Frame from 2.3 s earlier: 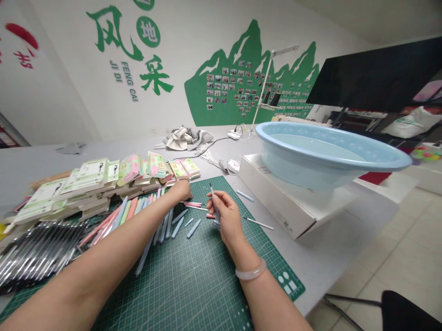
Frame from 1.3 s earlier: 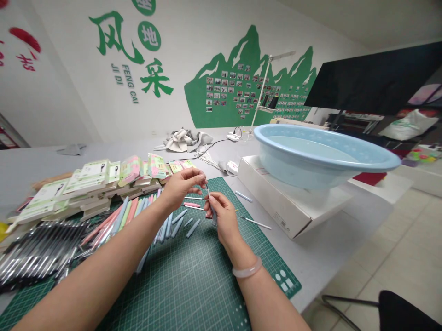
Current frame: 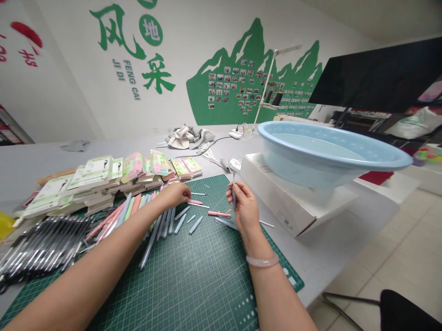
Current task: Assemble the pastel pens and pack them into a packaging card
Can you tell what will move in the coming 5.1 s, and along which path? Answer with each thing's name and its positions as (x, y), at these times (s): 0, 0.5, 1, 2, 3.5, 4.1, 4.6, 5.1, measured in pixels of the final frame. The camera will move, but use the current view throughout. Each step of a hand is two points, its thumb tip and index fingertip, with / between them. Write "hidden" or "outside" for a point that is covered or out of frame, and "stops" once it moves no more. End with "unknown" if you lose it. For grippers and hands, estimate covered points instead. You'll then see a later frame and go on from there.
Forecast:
light blue pen body with refill: (233, 197) (235, 196) (230, 197) (222, 205) (206, 208) (204, 212) (205, 217) (203, 219)
light blue pen barrel piece: (196, 224) (196, 224) (196, 224) hidden (200, 192) stops
left hand: (189, 200)/(190, 201) (195, 209)/(197, 210) (182, 210)/(181, 211) (199, 223)/(195, 222) (201, 192)/(201, 191) (202, 195)/(202, 191) (200, 192)/(204, 191) (198, 193)/(202, 191)
right hand: (235, 185)/(231, 185) (236, 185)/(232, 185) (231, 188)/(227, 188) (226, 191)/(224, 190) (199, 207)/(206, 204) (200, 202)/(197, 207) (200, 206)/(201, 205) (200, 205)/(198, 208)

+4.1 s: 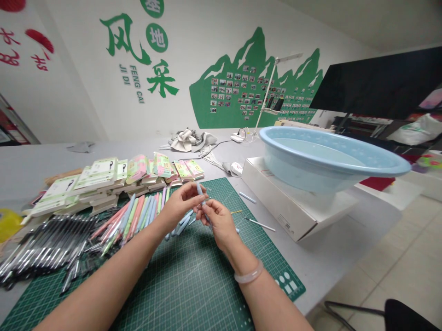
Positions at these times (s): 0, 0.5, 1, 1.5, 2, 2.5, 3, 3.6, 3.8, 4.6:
light blue pen body with refill: (207, 213) (208, 218) (206, 220) (204, 220) (203, 223) (205, 222) (206, 217) (206, 216) (207, 217) (204, 212)
light blue pen barrel piece: (200, 192) (202, 195) (200, 195) (198, 195) (198, 198) (199, 198) (199, 196) (197, 195) (200, 196) (177, 170)
left hand: (205, 197)/(206, 193) (204, 194)/(207, 193) (201, 195)/(206, 193) (199, 196)/(203, 193) (198, 197)/(203, 197) (203, 194)/(201, 196) (204, 193)/(202, 196) (205, 192)/(194, 195) (205, 191)/(200, 193) (185, 165)/(182, 170)
right hand: (204, 204)/(200, 209) (203, 208)/(204, 206) (203, 206)/(201, 210) (203, 206)/(197, 208) (202, 209)/(197, 213) stops

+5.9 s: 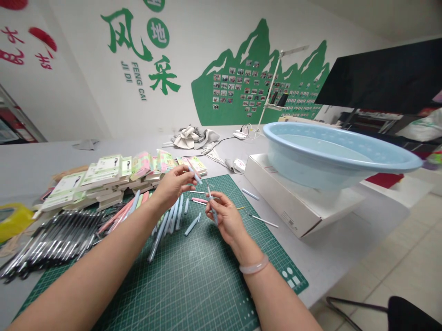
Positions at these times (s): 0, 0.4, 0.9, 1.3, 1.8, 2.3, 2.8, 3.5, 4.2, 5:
light blue pen body with refill: (214, 212) (213, 212) (212, 212) (213, 211) (212, 215) (211, 216) (209, 218) (208, 218) (197, 208) (194, 207)
light blue pen barrel piece: (195, 174) (196, 171) (200, 179) (205, 190) (204, 192) (203, 191) (201, 194) (199, 194) (186, 195) (182, 193)
left hand: (196, 174)/(193, 175) (197, 170)/(195, 171) (203, 178)/(202, 178) (209, 188)/(207, 187) (206, 190)/(207, 189) (207, 192)/(209, 189) (204, 194)/(208, 190) (202, 193)/(205, 189) (184, 187)/(187, 186) (181, 183)/(185, 184)
right hand: (212, 200)/(209, 196) (210, 201)/(208, 197) (209, 202)/(207, 197) (207, 204)/(212, 201) (210, 198)/(203, 205) (210, 199)/(203, 207) (207, 202)/(203, 206) (207, 202)/(199, 206) (201, 213)/(193, 203) (201, 210)/(195, 197)

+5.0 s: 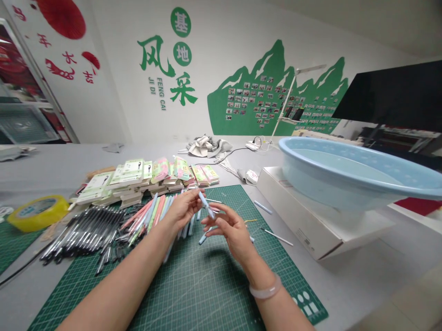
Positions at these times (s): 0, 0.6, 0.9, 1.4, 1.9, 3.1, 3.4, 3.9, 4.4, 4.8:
light blue pen barrel piece: (200, 212) (200, 212) (200, 212) (200, 212) (200, 212) (200, 212) (200, 212) (209, 206) (220, 219) (201, 205)
pale blue pen barrel tube: (263, 207) (262, 205) (261, 205) (260, 204) (258, 201) (239, 216) (241, 217) (232, 219) (220, 229) (243, 219)
left hand: (199, 189)/(202, 191) (176, 204)/(171, 200) (182, 203)/(180, 201) (197, 213)/(201, 211) (205, 215)/(208, 216) (194, 202)/(193, 204) (194, 208)/(194, 210) (209, 210)/(206, 215) (220, 219)/(217, 228) (199, 210)/(194, 214)
right hand: (218, 217)/(212, 204) (256, 201)/(254, 199) (248, 204)/(245, 202) (268, 209)/(262, 203) (262, 206)/(259, 201) (231, 217)/(231, 218) (238, 210)/(234, 210) (234, 213)/(230, 210) (224, 218)/(220, 218) (240, 208)/(239, 213)

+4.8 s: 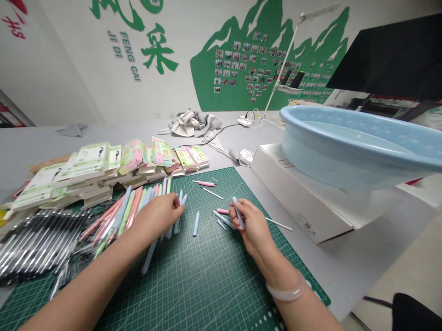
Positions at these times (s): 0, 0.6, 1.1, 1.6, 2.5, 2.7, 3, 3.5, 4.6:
light blue pen barrel piece: (183, 202) (188, 218) stops
pale blue pen barrel tube: (238, 213) (234, 214) (238, 208) (232, 218) (224, 219) (223, 220) (241, 209) (222, 226) (220, 227)
small blue pen plunger: (222, 224) (222, 224) (222, 225) (207, 207) (206, 200) (208, 205) (190, 183) (201, 231) (202, 229)
left hand: (184, 206)/(178, 210) (188, 214)/(187, 217) (220, 222)/(220, 224) (209, 209)/(211, 205) (207, 203)/(205, 198) (210, 204)/(211, 201) (196, 189)/(195, 186) (202, 204)/(208, 201) (202, 199)/(205, 200)
right hand: (234, 201)/(233, 205) (231, 220)/(231, 221) (233, 208)/(234, 214) (225, 211)/(223, 212) (220, 214)/(211, 212) (218, 217)/(211, 216) (229, 207)/(226, 205) (206, 230)/(208, 232) (204, 229)/(204, 230)

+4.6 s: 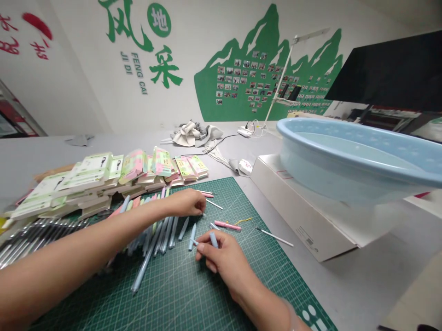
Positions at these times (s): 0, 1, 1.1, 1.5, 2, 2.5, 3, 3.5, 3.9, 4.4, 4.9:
pale blue pen barrel tube: (214, 241) (228, 228) (226, 230) (228, 230) (225, 231) (228, 230) (248, 222) (247, 222) (242, 224) (242, 223) (248, 217)
small blue pen plunger: (196, 243) (209, 224) (209, 226) (208, 224) (208, 227) (212, 224) (233, 209) (232, 208) (226, 212) (224, 213) (229, 212)
left hand: (199, 210)/(201, 211) (202, 220)/(204, 220) (202, 222)/(205, 222) (207, 227)/(209, 224) (208, 227)/(209, 227) (202, 220)/(198, 218) (250, 187)/(249, 185) (226, 192)/(224, 190) (223, 198)/(222, 199) (225, 208)/(223, 205) (203, 204)/(204, 200)
right hand: (198, 244)/(198, 244) (213, 227)/(210, 226) (211, 228)/(210, 225) (209, 230)/(210, 227) (207, 230)/(213, 226) (213, 229)/(216, 226) (234, 213)/(234, 214) (234, 214)/(233, 208) (229, 218)/(227, 211) (227, 218)/(230, 212) (232, 216)/(231, 215)

